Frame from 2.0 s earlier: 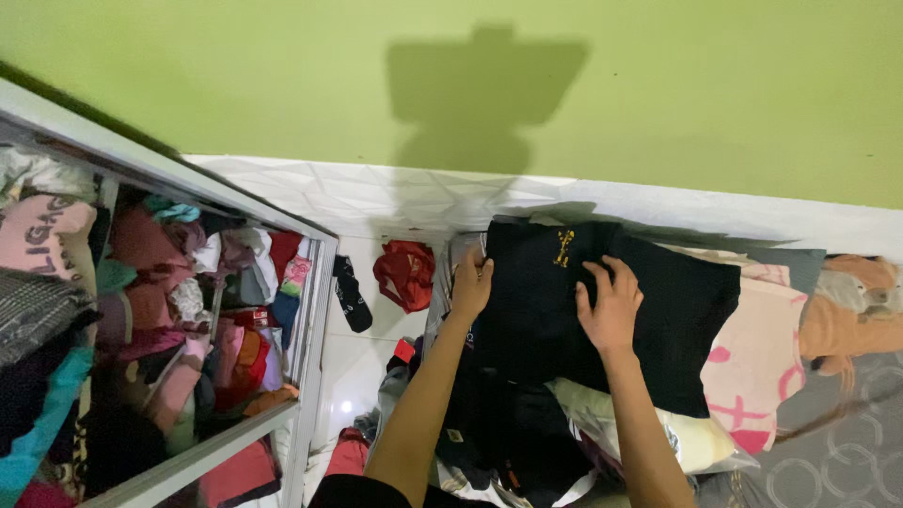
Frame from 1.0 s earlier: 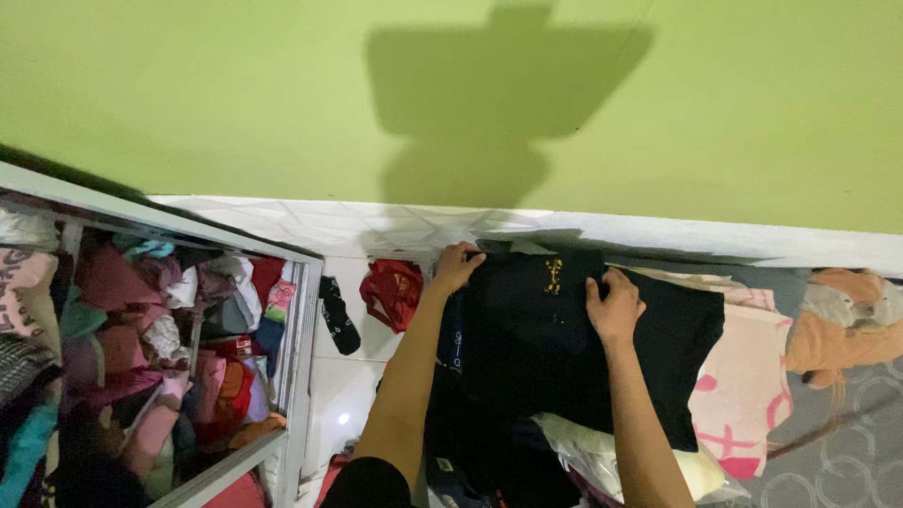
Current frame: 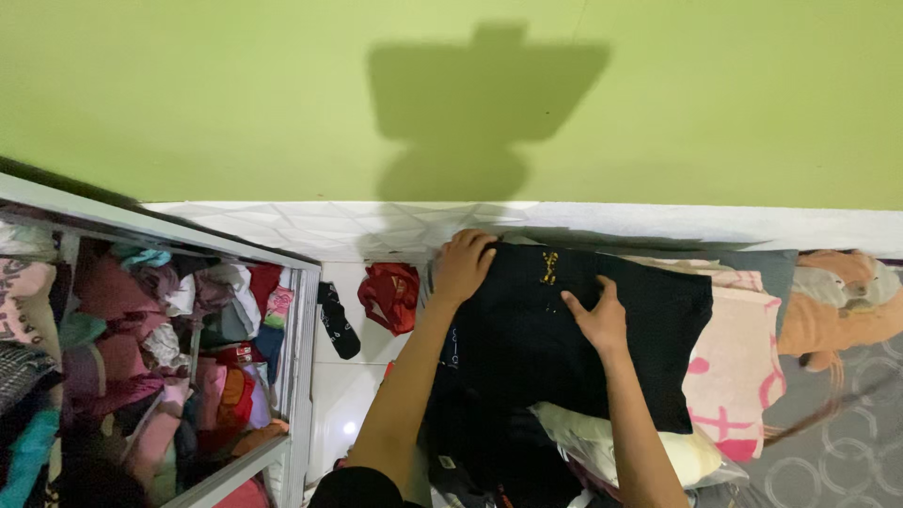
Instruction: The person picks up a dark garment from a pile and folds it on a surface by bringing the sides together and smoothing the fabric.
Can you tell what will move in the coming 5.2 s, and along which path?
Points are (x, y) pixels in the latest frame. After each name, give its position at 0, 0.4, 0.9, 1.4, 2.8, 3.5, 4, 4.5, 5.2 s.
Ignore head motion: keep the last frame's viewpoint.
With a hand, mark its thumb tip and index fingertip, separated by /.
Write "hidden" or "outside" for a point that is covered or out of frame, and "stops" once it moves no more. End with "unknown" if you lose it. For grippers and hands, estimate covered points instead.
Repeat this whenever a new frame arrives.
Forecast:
left hand: (493, 253)/(492, 240) (544, 260)/(534, 242) (556, 246)/(552, 244) (568, 246)/(562, 229) (572, 241)/(572, 238) (668, 259)/(663, 248) (681, 257)/(672, 246) (626, 248)/(592, 253) (556, 250)/(531, 237)
right hand: (565, 293)/(602, 274) (555, 316)/(589, 313) (571, 331)/(589, 330) (567, 332)/(581, 333) (572, 329)/(588, 322) (666, 347)/(662, 354) (671, 334)/(670, 342) (655, 338)/(661, 340) (620, 344)/(650, 320)

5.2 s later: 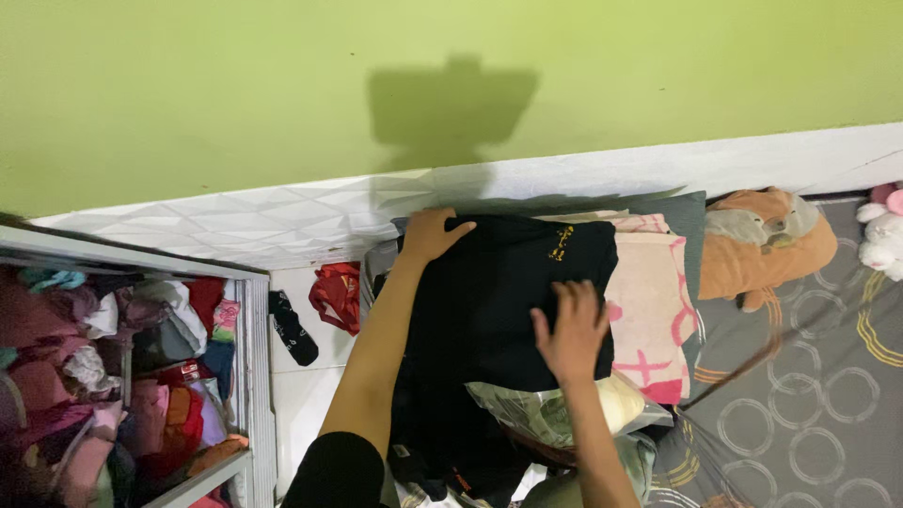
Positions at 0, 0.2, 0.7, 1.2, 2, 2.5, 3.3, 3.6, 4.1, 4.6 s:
black T-shirt with gold lettering: (511, 301) (511, 303) (515, 297) (517, 301) (512, 293) (470, 297) stops
left hand: (474, 227)/(453, 217) (453, 234)/(440, 224) (433, 214)/(432, 204) (433, 234)/(415, 221) (429, 240)/(418, 231) (372, 256)/(364, 250) (433, 285)/(417, 259) (483, 316)/(474, 288) (518, 348)/(512, 312) (512, 336)/(506, 302)
right hand: (536, 312)/(562, 285) (477, 341)/(502, 298) (461, 375)/(476, 301) (461, 382)/(476, 306) (467, 372)/(449, 322) (433, 374)/(404, 331) (515, 333)/(523, 307) (558, 327)/(565, 326) (539, 353)/(553, 339) (552, 342)/(575, 349)

